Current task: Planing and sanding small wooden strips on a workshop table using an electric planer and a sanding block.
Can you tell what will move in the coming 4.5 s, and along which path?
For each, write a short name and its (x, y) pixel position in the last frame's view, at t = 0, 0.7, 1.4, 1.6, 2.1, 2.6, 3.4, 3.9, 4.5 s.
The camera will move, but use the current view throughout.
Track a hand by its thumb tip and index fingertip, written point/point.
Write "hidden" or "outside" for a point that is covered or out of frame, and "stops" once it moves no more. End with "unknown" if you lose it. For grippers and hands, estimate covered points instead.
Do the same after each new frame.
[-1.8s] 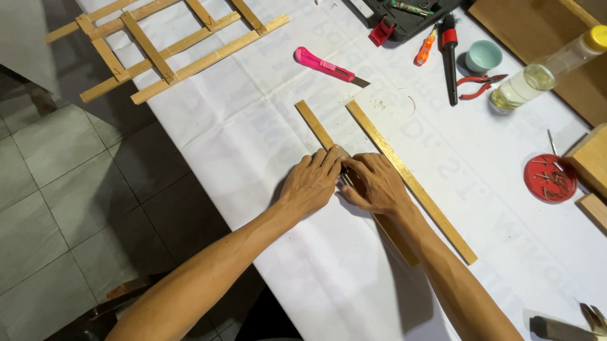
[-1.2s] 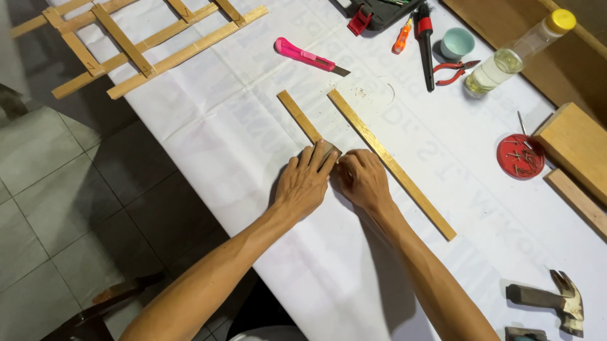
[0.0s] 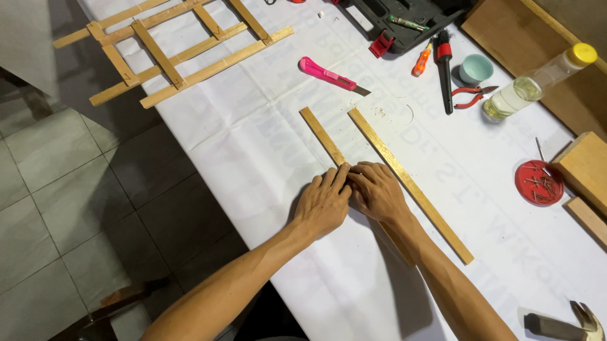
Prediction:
gray-brown sanding block: (341, 180) (313, 114) (373, 212) (379, 225) (343, 161) (310, 108) (380, 218) (390, 233) (336, 169)
thin wooden strip: (358, 186) (363, 187) (363, 187) (363, 187) (363, 187) (363, 187) (363, 187) (360, 178) (331, 148)
left hand: (344, 201)/(338, 197) (309, 133)/(313, 117) (370, 238)/(378, 216) (376, 250)/(385, 230) (338, 181)/(347, 165) (306, 125)/(314, 110) (377, 244)/(386, 225) (387, 260)/(395, 243) (331, 192)/(339, 179)
right hand: (356, 189)/(350, 172) (331, 139)/(322, 117) (390, 242)/(384, 213) (395, 258)/(390, 224) (355, 193)/(354, 161) (328, 135)/(320, 110) (397, 243)/(391, 224) (406, 261)/(402, 239) (346, 195)/(346, 174)

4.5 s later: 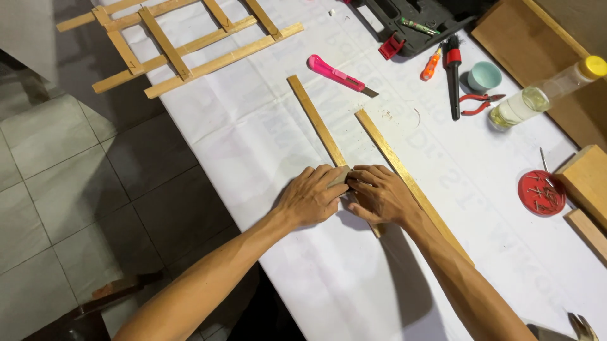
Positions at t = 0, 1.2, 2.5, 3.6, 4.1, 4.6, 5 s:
gray-brown sanding block: (341, 178) (304, 97) (351, 194) (298, 93) (331, 150) (376, 236) (383, 246)
thin wooden strip: (335, 154) (344, 165) (335, 155) (341, 165) (334, 157) (341, 163) (343, 168)
left hand: (336, 201)/(344, 188) (301, 112)/(306, 105) (345, 215)/(351, 203) (291, 106)/(298, 93) (322, 166)/(329, 151) (368, 258)/(377, 241) (375, 262)/(388, 250)
right hand: (350, 205)/(351, 183) (320, 119)/(314, 105) (360, 210)/(360, 200) (311, 129)/(307, 96) (336, 178)/(337, 149) (382, 277)/(383, 236) (397, 261)/(390, 244)

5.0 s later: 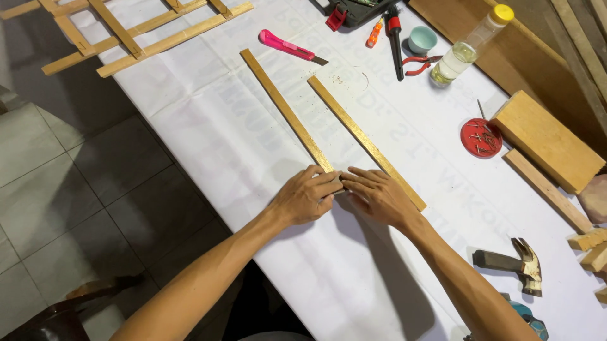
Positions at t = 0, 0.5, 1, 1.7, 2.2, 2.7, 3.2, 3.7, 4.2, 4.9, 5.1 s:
gray-brown sanding block: (335, 183) (289, 128) (246, 62) (262, 79) (318, 164) (324, 173) (285, 123) (240, 57) (225, 32) (275, 114) (297, 145)
thin wooden strip: (297, 126) (272, 100) stops
left hand: (329, 197)/(340, 185) (280, 140)/(286, 127) (237, 69)/(244, 60) (253, 87)/(260, 80) (311, 178)/(318, 170) (316, 187)/(325, 181) (275, 133)/(284, 126) (231, 63)/(238, 61) (218, 40)/(224, 37) (268, 126)/(274, 119) (290, 158)/(297, 150)
right hand: (350, 196)/(342, 181) (305, 141)/(296, 131) (263, 74)/(254, 64) (282, 94)/(271, 83) (330, 178)/(324, 165) (341, 182)/(332, 176) (300, 136)/(292, 126) (258, 71)/(249, 61) (246, 46)/(235, 37) (296, 131)/(285, 118) (312, 159)/(305, 147)

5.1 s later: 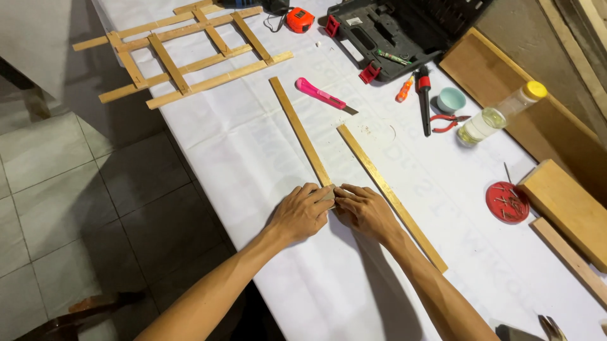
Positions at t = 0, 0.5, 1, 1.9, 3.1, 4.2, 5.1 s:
gray-brown sanding block: (330, 197) (332, 200) (298, 134) (285, 102) (315, 169) (272, 85) (413, 167)
left hand: (323, 212)/(330, 203) (325, 217)/(333, 208) (287, 138)/(294, 133) (275, 103)/(282, 100) (304, 177)/(312, 172) (264, 89)/(269, 79) (394, 171)/(409, 163)
right hand: (342, 212)/(336, 199) (345, 215)/(340, 204) (309, 142)/(304, 132) (297, 108)/(290, 100) (329, 181)/(322, 170) (282, 90)/(279, 81) (406, 191)/(419, 169)

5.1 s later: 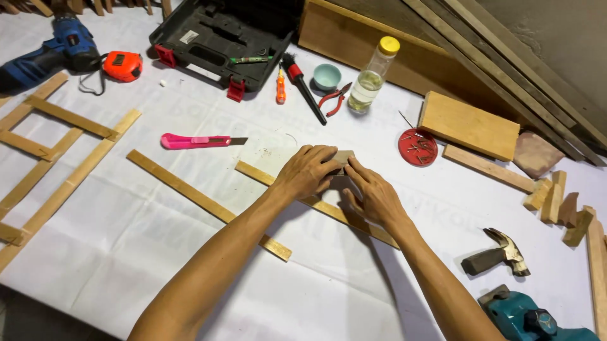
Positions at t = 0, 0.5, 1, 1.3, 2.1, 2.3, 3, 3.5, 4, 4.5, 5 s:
gray-brown sanding block: (341, 161) (345, 154) (335, 154) (336, 153) (336, 153) (336, 153) (336, 153) (336, 153) (338, 155) (344, 150) (326, 150)
thin wooden strip: (209, 205) (209, 205) (209, 205) (209, 205) (195, 175) (198, 171) (196, 189) (208, 198) stops
left hand: (329, 179)/(337, 165) (344, 169)/(345, 159) (297, 182)/(301, 176) (238, 192)/(243, 183) (209, 180)/(208, 180) (213, 173)/(216, 178) (198, 198)/(205, 196) (220, 217)/(222, 193) (310, 174)/(312, 160) (336, 165)/(334, 149) (320, 157)/(317, 149)
right hand: (349, 192)/(348, 165) (354, 184)/(359, 160) (333, 185)/(328, 161) (264, 199)/(254, 180) (239, 197)/(240, 192) (245, 193)/(247, 187) (234, 219)/(226, 211) (263, 219)/(252, 197) (350, 176)/(347, 153) (355, 162)/(350, 149) (336, 156)/(326, 145)

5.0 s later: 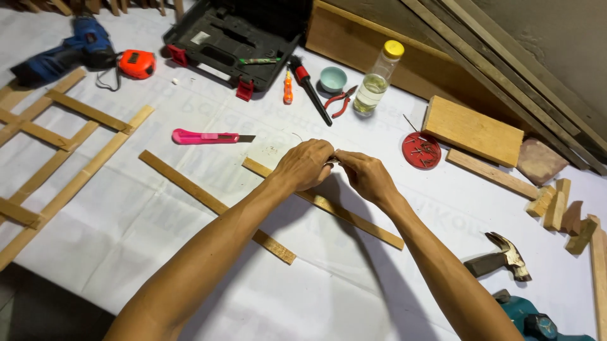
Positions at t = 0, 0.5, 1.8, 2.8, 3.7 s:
gray-brown sanding block: (334, 159) (227, 177) (190, 184) (218, 197) (227, 210)
left hand: (327, 167)/(325, 158) (217, 193)/(216, 177) (174, 194)/(176, 188) (196, 218)/(208, 204) (222, 228)/(220, 219)
right hand: (343, 166)/(334, 155) (240, 186)/(220, 174) (202, 188)/(186, 179) (231, 203)/(214, 194) (242, 214)/(224, 206)

